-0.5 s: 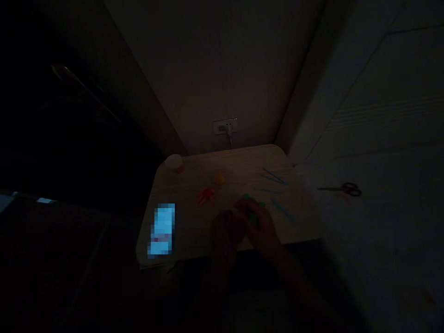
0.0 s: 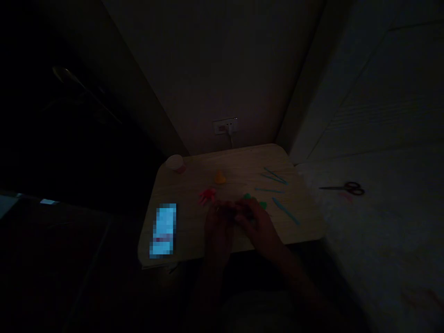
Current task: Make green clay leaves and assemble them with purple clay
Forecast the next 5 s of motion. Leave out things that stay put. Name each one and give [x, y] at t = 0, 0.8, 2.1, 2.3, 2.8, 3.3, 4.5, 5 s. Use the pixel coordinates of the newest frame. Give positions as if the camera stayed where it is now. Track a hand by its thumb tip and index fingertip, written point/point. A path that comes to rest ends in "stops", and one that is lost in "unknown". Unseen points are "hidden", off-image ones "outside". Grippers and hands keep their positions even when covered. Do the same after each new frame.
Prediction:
large purple clay lump: [230, 212] [233, 214] [232, 220] [230, 218] [224, 222] [221, 225] [205, 224] [217, 222]
left hand: [231, 209]/[224, 207] [235, 217]/[237, 210] [232, 218]/[235, 213] [228, 218]/[232, 216] unknown
right hand: [235, 217]/[235, 208] [232, 218]/[235, 230] [226, 229]/[238, 232] [225, 230]/[237, 231] [228, 226]/[236, 231] [227, 230]/[233, 223] [263, 200]/[263, 203] [244, 209]/[244, 210]

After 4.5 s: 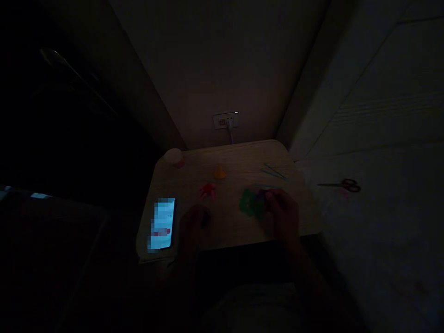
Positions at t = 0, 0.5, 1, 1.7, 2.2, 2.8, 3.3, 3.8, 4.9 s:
large purple clay lump: [205, 218] [218, 216] [230, 214] [235, 221] [232, 223] [228, 216] [220, 218] [220, 215] hidden
left hand: [207, 204]/[211, 218] [223, 219]/[228, 214] [233, 217]/[234, 209] [238, 218]/[236, 219] [235, 216]/[234, 229] [230, 214]/[230, 209] [221, 210]/[222, 213] [231, 218]/[224, 216] unknown
right hand: [264, 194]/[263, 198] [245, 203]/[245, 205] [236, 211]/[238, 214] [234, 223]/[231, 216] [241, 207]/[239, 208] [250, 200]/[243, 196] [244, 194]/[235, 186] [245, 182]/[240, 180] [220, 214]/[216, 177]

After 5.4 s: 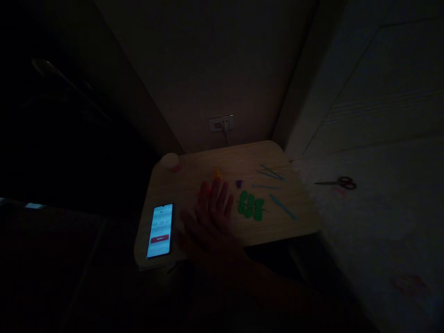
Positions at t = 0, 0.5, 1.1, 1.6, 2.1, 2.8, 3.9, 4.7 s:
left hand: [218, 211]/[217, 202] [233, 216]/[238, 207] [219, 212]/[230, 213] [239, 217]/[243, 218] [234, 220]/[231, 221] [238, 223]/[241, 221] [239, 227]/[243, 223] [240, 224]/[240, 213]
right hand: [177, 264]/[166, 231] [194, 237]/[203, 186] [226, 226]/[226, 211] [233, 221]/[228, 217] [230, 226]/[224, 219] [234, 223]/[229, 222] [238, 231]/[231, 227] [233, 231]/[231, 225]

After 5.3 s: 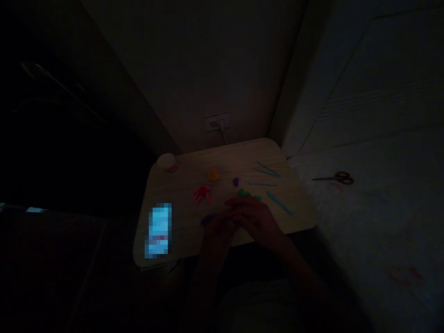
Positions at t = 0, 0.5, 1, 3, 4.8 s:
left hand: [235, 218]/[237, 212] [224, 216]/[230, 216] [227, 217]/[229, 216] [215, 218]/[227, 205] unknown
right hand: [235, 216]/[227, 217] [230, 228]/[217, 221] [228, 223]/[219, 215] [203, 262]/[200, 205] [215, 210]/[212, 181]

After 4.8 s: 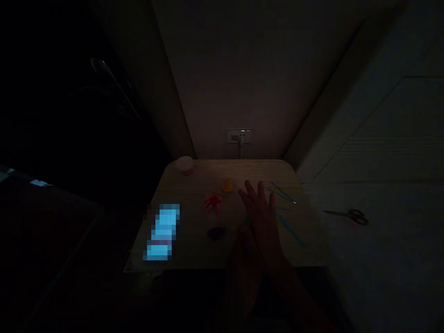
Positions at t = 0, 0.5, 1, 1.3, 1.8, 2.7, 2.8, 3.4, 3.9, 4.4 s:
large purple clay lump: [216, 233] [216, 233] [216, 233] [216, 233] [216, 233] [218, 230] [218, 232] [219, 232] [223, 231] [234, 234]
tiny purple clay ball: hidden hidden [244, 233] [247, 236] [247, 237] [248, 221] [247, 219] [239, 219] stops
right hand: [234, 224]/[237, 193] [248, 236]/[243, 223] [245, 239]/[239, 230] [245, 240]/[240, 231] [246, 242]/[241, 234] [253, 223]/[247, 215] [250, 221]/[243, 212] [239, 219]/[237, 216] [234, 233]/[232, 221] [238, 234]/[234, 231]

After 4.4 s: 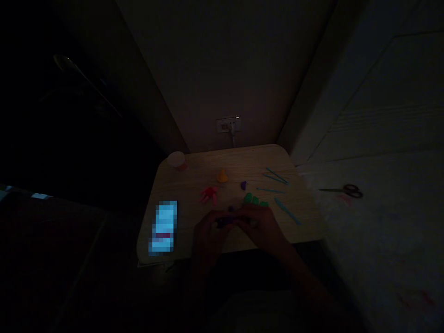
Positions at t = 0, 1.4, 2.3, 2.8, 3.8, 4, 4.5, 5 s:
large purple clay lump: [230, 221] [215, 224] [227, 225] [214, 225] stops
small purple clay bit: hidden hidden [241, 216] [254, 194] [259, 198] [260, 198] [266, 200] [264, 204]
left hand: [231, 223]/[229, 216] [219, 222]/[223, 219] [230, 226]/[226, 232] [214, 222]/[219, 220] [234, 226]/[250, 216] [259, 238]/[269, 213] [236, 232]/[244, 222] [184, 219]/[172, 212]
right hand: [232, 220]/[229, 219] [248, 205]/[250, 213] [240, 212]/[238, 218] [261, 194]/[256, 191] [262, 196]/[257, 198] [264, 197]/[261, 197] [271, 198]/[271, 201] [271, 198]/[268, 199]

